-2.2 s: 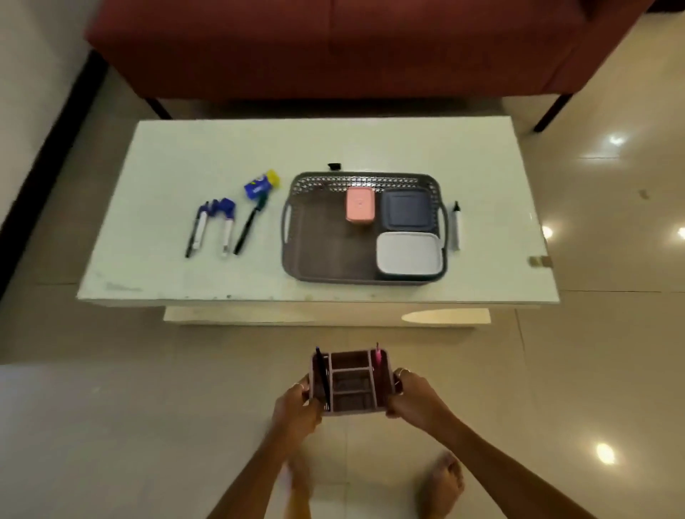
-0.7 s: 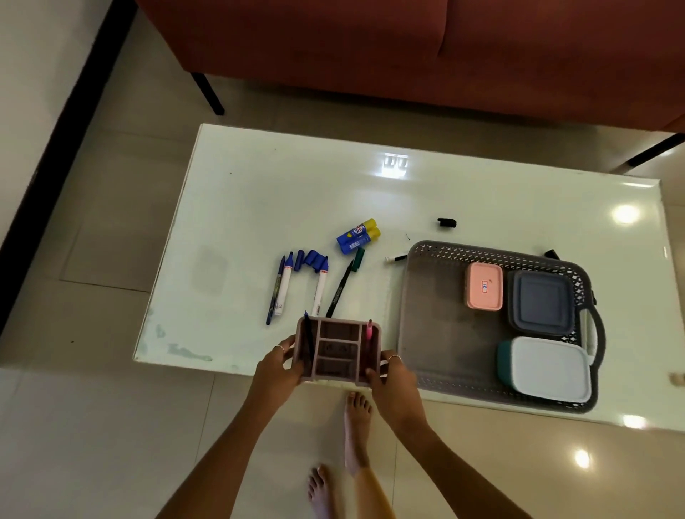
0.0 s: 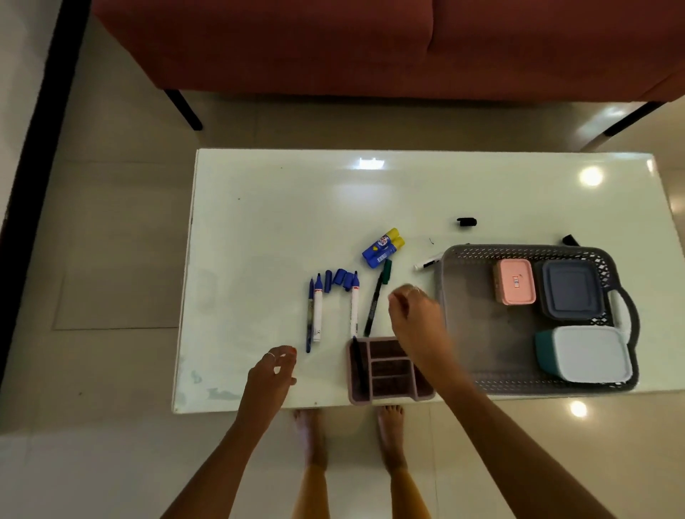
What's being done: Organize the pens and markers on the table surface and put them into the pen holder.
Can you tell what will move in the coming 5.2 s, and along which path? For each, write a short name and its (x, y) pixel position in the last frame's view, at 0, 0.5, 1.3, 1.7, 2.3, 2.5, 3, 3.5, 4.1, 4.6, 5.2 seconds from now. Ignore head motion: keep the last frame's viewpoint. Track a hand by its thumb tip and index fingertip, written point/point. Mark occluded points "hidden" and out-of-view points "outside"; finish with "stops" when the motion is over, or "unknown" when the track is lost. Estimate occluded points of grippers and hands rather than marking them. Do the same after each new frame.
blue and white marker: (354, 304) (355, 278) (408, 304) (420, 301) (434, 323) (431, 324) (415, 339) (432, 309) (393, 332) (388, 343) (396, 345)
blue marker cap: (348, 280) (348, 280) (364, 278) (372, 277) (407, 280) (407, 289) (399, 322) (426, 279) (403, 319) (395, 341) (411, 342)
blue and white marker: (318, 308) (318, 308) (318, 308) (318, 308) (318, 308) (318, 308) (318, 308) (318, 308) (318, 308) (318, 308) (316, 291)
left hand: (291, 352)/(295, 350) (281, 312)/(290, 303) (353, 283)/(353, 272) (377, 280)/(372, 268) (407, 284)/(409, 272) (410, 292)/(408, 278) (394, 309)/(396, 303) (349, 310)/(349, 304) (327, 386)/(327, 377) (323, 386)/(324, 379) (281, 375)/(284, 369)
right hand: (392, 294)/(388, 303) (350, 304)/(368, 280) (407, 299)/(418, 290) (419, 293)/(429, 279) (439, 323)/(431, 318) (437, 325)/(430, 318) (413, 337)/(413, 332) (435, 299)/(421, 313) (394, 336)/(393, 328) (375, 339)/(375, 325) (312, 313)/(316, 296)

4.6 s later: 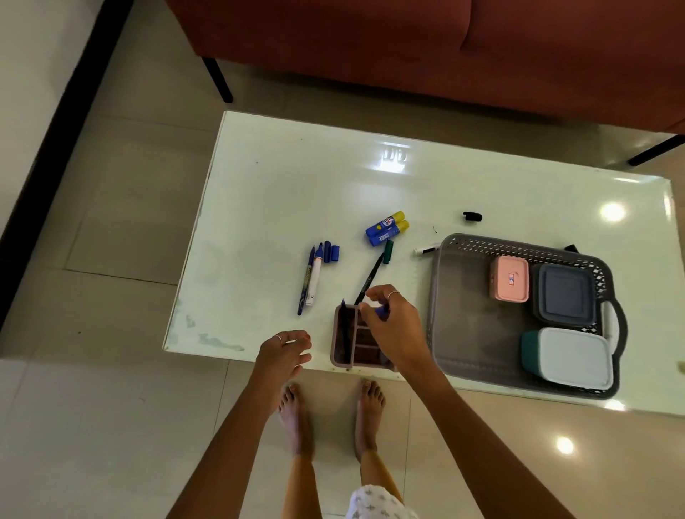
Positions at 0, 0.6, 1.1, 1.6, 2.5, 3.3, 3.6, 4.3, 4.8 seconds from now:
blue and white marker: (376, 314) (383, 317) (383, 317) (383, 317) (383, 317) (383, 317) (383, 317) (383, 317) (390, 315)
blue marker cap: (382, 311) (397, 315) stops
blue and white marker: (315, 275) (315, 258) (317, 260) (353, 271) (400, 277) (388, 299) (381, 316) (344, 348) (431, 357)
blue marker cap: (335, 253) (335, 253) (335, 253) (343, 248) (360, 240) (371, 264) (369, 290) (334, 331) (441, 337)
left hand: (307, 341)/(309, 336) (269, 325)/(273, 321) (253, 307)/(257, 303) (332, 251)/(341, 226) (371, 239)/(362, 225) (366, 256)/(374, 245) (365, 269)/(375, 266) (328, 310)/(339, 307) (405, 310)/(407, 291)
right hand: (362, 303)/(365, 291) (308, 276)/(314, 262) (309, 279)/(331, 250) (344, 269)/(363, 255) (399, 273)/(409, 249) (387, 306)/(387, 296) (376, 314)/(379, 307) (345, 341)/(338, 346) (423, 355)/(424, 352)

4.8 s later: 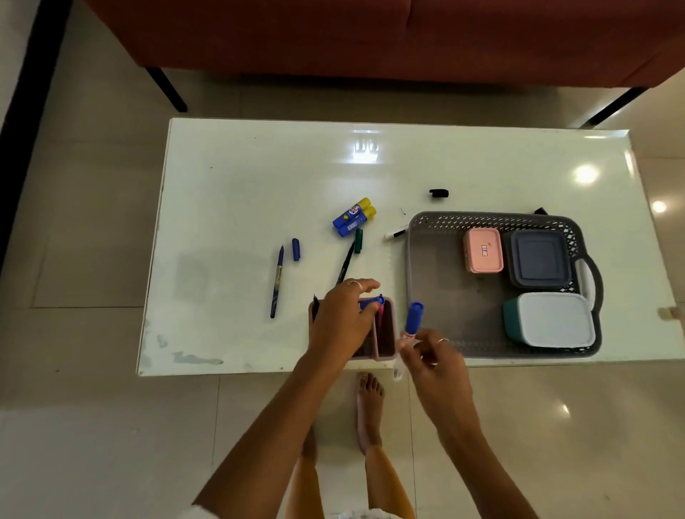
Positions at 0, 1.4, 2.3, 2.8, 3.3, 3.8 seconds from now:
blue and white marker: (408, 340) (403, 315) (372, 308) stops
blue marker cap: (414, 318) (423, 317) (378, 308) stops
dark green pen: (346, 263) (346, 263) (346, 263) (341, 271) (340, 275) (386, 264)
left hand: (375, 296)/(376, 276) (363, 303)/(366, 289) (355, 302)/(354, 281) (298, 273)/(301, 266) (294, 255)/(298, 250) (373, 234)/(356, 244)
right hand: (397, 339)/(399, 336) (396, 314)/(399, 311) (398, 289)/(393, 285) (345, 258)/(348, 258) (336, 269)/(341, 270) (383, 251)/(382, 263)

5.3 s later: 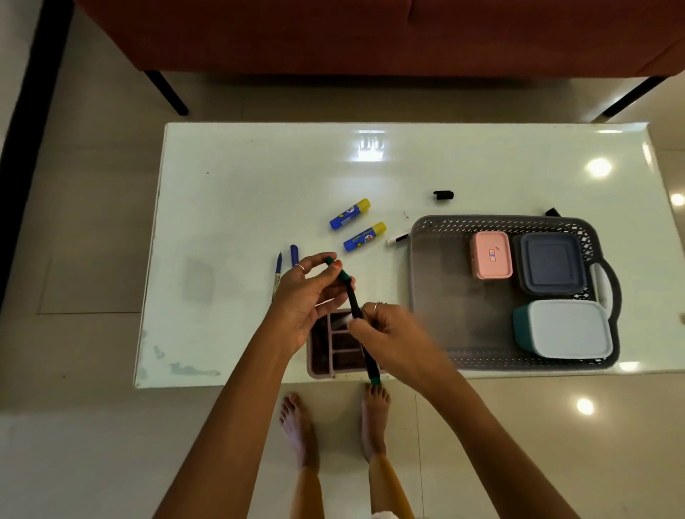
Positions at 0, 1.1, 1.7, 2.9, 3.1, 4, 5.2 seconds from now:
dark green pen: (362, 334) hidden (319, 381) (320, 334) stops
green pen cap: (339, 272) (310, 362) (304, 341) (317, 315) stops
slim blue pen: (277, 275) (277, 275) (277, 275) (277, 275) (277, 275) (287, 280) (334, 324)
slim blue pen cap: (294, 255) (294, 255) (294, 255) (294, 255) (294, 249) (331, 264) (384, 290)
left hand: (340, 261)/(341, 253) (300, 333)/(303, 330) (302, 317)/(305, 310) (224, 301)/(237, 297) (224, 296)/(235, 291) (281, 281)/(277, 281) (323, 330)/(329, 320)
right hand: (348, 317)/(361, 337) (314, 371)/(313, 354) (305, 370)/(308, 369) (298, 253)/(299, 252) (285, 245)/(290, 229) (322, 253)/(325, 244) (389, 285)/(381, 273)

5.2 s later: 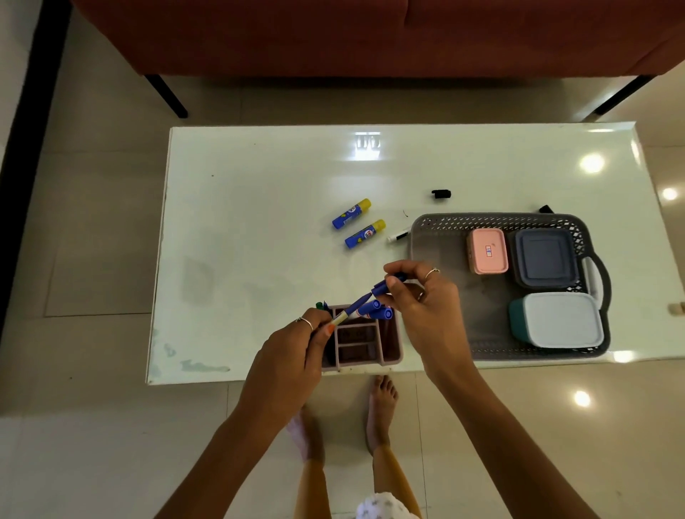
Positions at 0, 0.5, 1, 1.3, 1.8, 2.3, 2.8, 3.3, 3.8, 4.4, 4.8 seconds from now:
slim blue pen: (341, 318) (343, 326) (345, 339) (307, 445) hidden hidden hidden hidden outside (356, 373) (331, 331)
slim blue pen cap: (387, 285) (393, 289) (458, 264) (554, 276) hidden hidden hidden hidden outside (386, 351) (350, 327)
left hand: (332, 323)/(336, 314) (331, 332)/(338, 323) (319, 367)/(332, 345) outside/(282, 487) unknown
right hand: (392, 280)/(385, 268) (400, 282)/(392, 272) (481, 251)/(479, 229) unknown

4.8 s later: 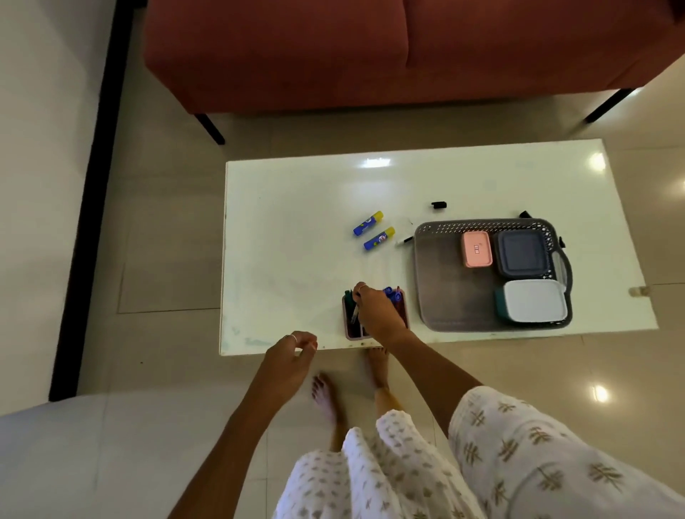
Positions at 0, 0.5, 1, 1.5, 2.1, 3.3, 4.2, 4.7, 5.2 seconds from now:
slim blue pen cap: (370, 305) (348, 296) stops
black and white marker: (407, 241) (407, 241) (407, 241) (423, 231) (424, 228) (393, 247) (390, 260) (443, 250) (405, 310)
black marker cap: (439, 204) (439, 204) (439, 204) (439, 204) (439, 204) (387, 215) (381, 234) (457, 220) (412, 298)
left hand: (311, 342)/(318, 340) (323, 314)/(331, 311) (348, 251)/(355, 251) (364, 237)/(372, 234) (425, 194)/(432, 190) (385, 213)/(390, 206) (378, 221)/(379, 222) (353, 233)/(357, 234) (347, 260)/(353, 262)
right hand: (368, 307)/(358, 302) (373, 272)/(371, 280) (394, 249)/(392, 255) (403, 229)/(414, 228) (418, 224)/(412, 230) (393, 252)/(399, 263) (389, 249)/(390, 254) (435, 247)/(427, 250) (400, 304)/(398, 304)

